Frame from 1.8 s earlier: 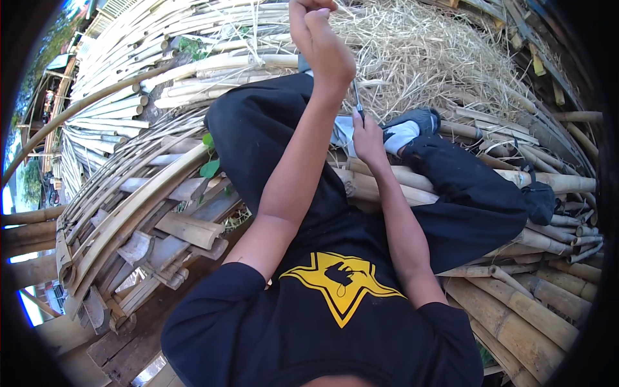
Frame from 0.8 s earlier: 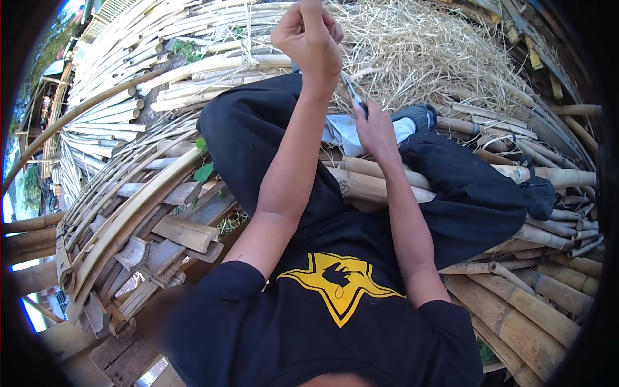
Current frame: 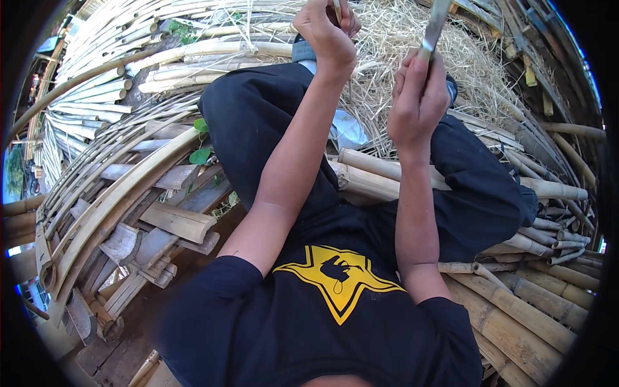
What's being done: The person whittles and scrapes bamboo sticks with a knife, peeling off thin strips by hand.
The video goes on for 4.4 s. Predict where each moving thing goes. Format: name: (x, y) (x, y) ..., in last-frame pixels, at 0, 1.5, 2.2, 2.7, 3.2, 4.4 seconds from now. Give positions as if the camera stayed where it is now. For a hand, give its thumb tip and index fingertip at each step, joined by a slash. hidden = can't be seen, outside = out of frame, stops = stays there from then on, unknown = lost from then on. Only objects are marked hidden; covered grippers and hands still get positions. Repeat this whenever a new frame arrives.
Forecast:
black-handled knife: (432, 34) (366, 87) (407, 54) (414, 50) (413, 44) (400, 72)
flat bamboo stick: (336, 12) (342, 27) (338, 31) (341, 31) (341, 30) (358, 57)
left hand: outside/(335, 15) (313, 1)/(339, 25) (305, 1)/(343, 29) (311, 4)/(342, 31) (313, 5)/(341, 32) (347, 10)/(340, 34)
right hand: (411, 59)/(400, 67) (368, 99)/(363, 113) (394, 71)/(384, 85) (396, 71)/(386, 82) (396, 66)/(387, 78) (390, 88)/(382, 101)

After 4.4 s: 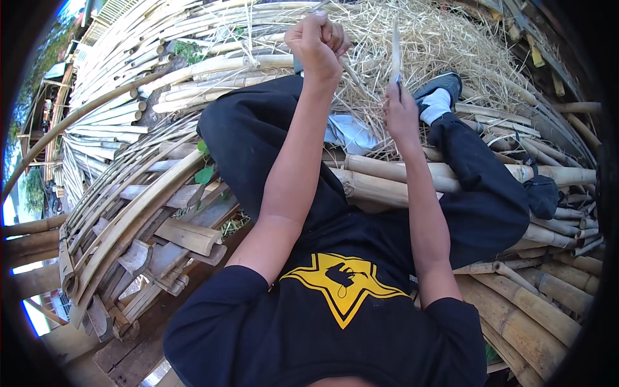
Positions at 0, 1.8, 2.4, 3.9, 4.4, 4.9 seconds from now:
black-handled knife: (396, 68) (372, 93) (402, 54) (400, 68) (399, 64) (410, 75)
flat bamboo stick: (341, 61) (352, 72) (350, 73) (355, 73) (348, 70) (344, 54)
left hand: (320, 15)/(319, 41) (330, 17)/(329, 51) (338, 21)/(330, 54) (346, 24)/(334, 55) (335, 23)/(326, 55) (335, 15)/(332, 37)
right hand: (388, 86)/(382, 100) (376, 103)/(381, 110) (385, 81)/(386, 86) (395, 85)/(398, 95) (393, 83)/(398, 92) (402, 91)/(397, 103)

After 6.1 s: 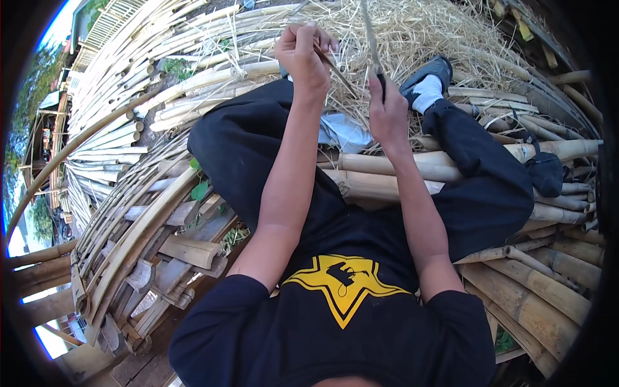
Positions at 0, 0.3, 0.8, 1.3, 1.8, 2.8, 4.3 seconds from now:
black-handled knife: (375, 58) (359, 92) (351, 92) (384, 57) (368, 77) (356, 56) (375, 47)
flat bamboo stick: (327, 60) (328, 59) (332, 63) (326, 69) (334, 75) (323, 76) (333, 73)
left hand: (315, 24)/(312, 44) (313, 26)/(312, 44) (297, 10)/(326, 17) (298, 20)/(313, 40) (298, 25)/(316, 52) (283, 28)/(298, 52) (311, 29)/(315, 52)
right hand: (372, 86)/(372, 96) (365, 103)/(373, 112) (354, 107)/(363, 115) (365, 84)/(364, 91) (367, 90)/(362, 105) (364, 73)/(361, 87) (373, 73)/(365, 78)

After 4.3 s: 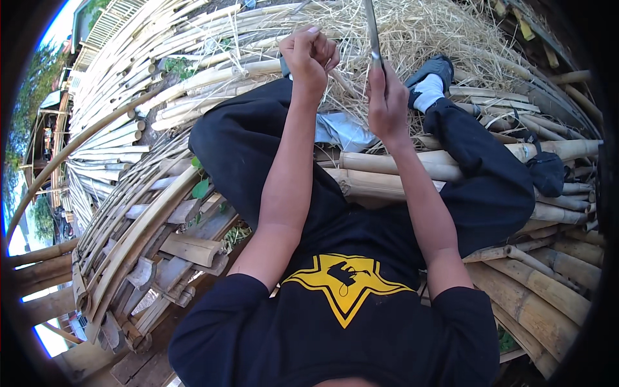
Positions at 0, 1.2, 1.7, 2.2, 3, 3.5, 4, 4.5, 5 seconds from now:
black-handled knife: (374, 46) (391, 43) (360, 98) (358, 91) (374, 114) (371, 64) (358, 99) (356, 90) (357, 56)
flat bamboo stick: (333, 73) (331, 72) (333, 71) (333, 71) (329, 71) (329, 70) (327, 67) (321, 69) (319, 69)
left hand: (310, 28)/(315, 51) (305, 27)/(314, 49) (313, 29)/(318, 52) (306, 25)/(313, 49) (303, 28)/(309, 50) (303, 32)/(308, 50) (303, 30)/(308, 47) (292, 33)/(299, 50) (293, 33)/(298, 48)
right hand: (373, 72)/(365, 77) (384, 61)/(374, 67) (368, 94)/(368, 100) (368, 101)/(375, 114) (368, 127)/(379, 130) (368, 89)/(369, 96) (361, 112)/(366, 119) (365, 106)/(372, 112) (358, 78)/(366, 87)

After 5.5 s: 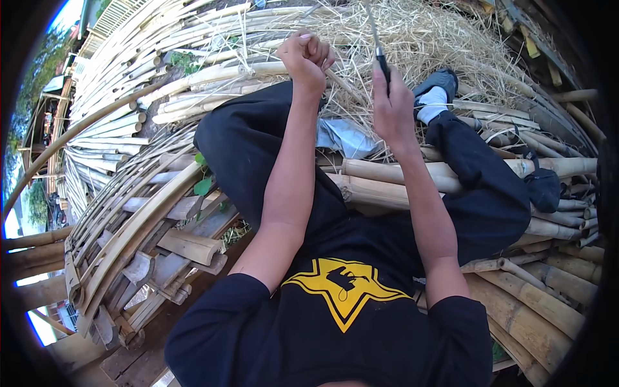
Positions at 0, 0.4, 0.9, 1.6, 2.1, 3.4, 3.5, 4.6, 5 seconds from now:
black-handled knife: (378, 46) (371, 57) (390, 32) (365, 100) (375, 74) (380, 110) (390, 70) (340, 71) (393, 76)
flat bamboo stick: (329, 74) (330, 74) (333, 74) (334, 74) (335, 76) (344, 75) (336, 75) (295, 65) (243, 77)
left hand: (303, 34)/(308, 50) (305, 36)/(308, 53) (310, 34)/(314, 52) (307, 37)/(311, 53) (316, 36)/(318, 54) (315, 36)/(318, 53) (312, 34)/(317, 51) (221, 14)/(258, 54) (125, 78)/(176, 94)
right hand: (375, 74)/(378, 82) (373, 81)/(377, 96) (380, 68)/(377, 77) (369, 109)/(379, 115) (374, 91)/(384, 105) (376, 115)/(383, 122) (388, 91)/(395, 104) (347, 100)/(356, 105) (390, 101)/(392, 113)

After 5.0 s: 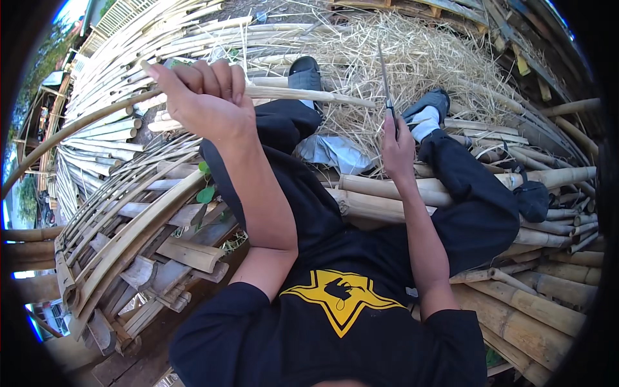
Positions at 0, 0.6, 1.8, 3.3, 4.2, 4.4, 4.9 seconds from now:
black-handled knife: (388, 97) (422, 91) (424, 112) (425, 120) (415, 108) (416, 106) (422, 97)
flat bamboo stick: (259, 92) (291, 89) (404, 121) (393, 129) (381, 134) (368, 152) (377, 149)
left hand: (143, 79)/(193, 102) (162, 86)/(208, 106) (410, 121)/(412, 131) (412, 140)/(398, 139) (397, 148)/(384, 142) (380, 171)/(365, 172) (387, 153)/(382, 164)
right hand: (384, 120)/(386, 132) (406, 87)/(392, 94) (422, 118)/(428, 130) (438, 109)/(441, 118) (425, 106)/(430, 109) (474, 106)/(476, 114) (399, 99)/(406, 115)

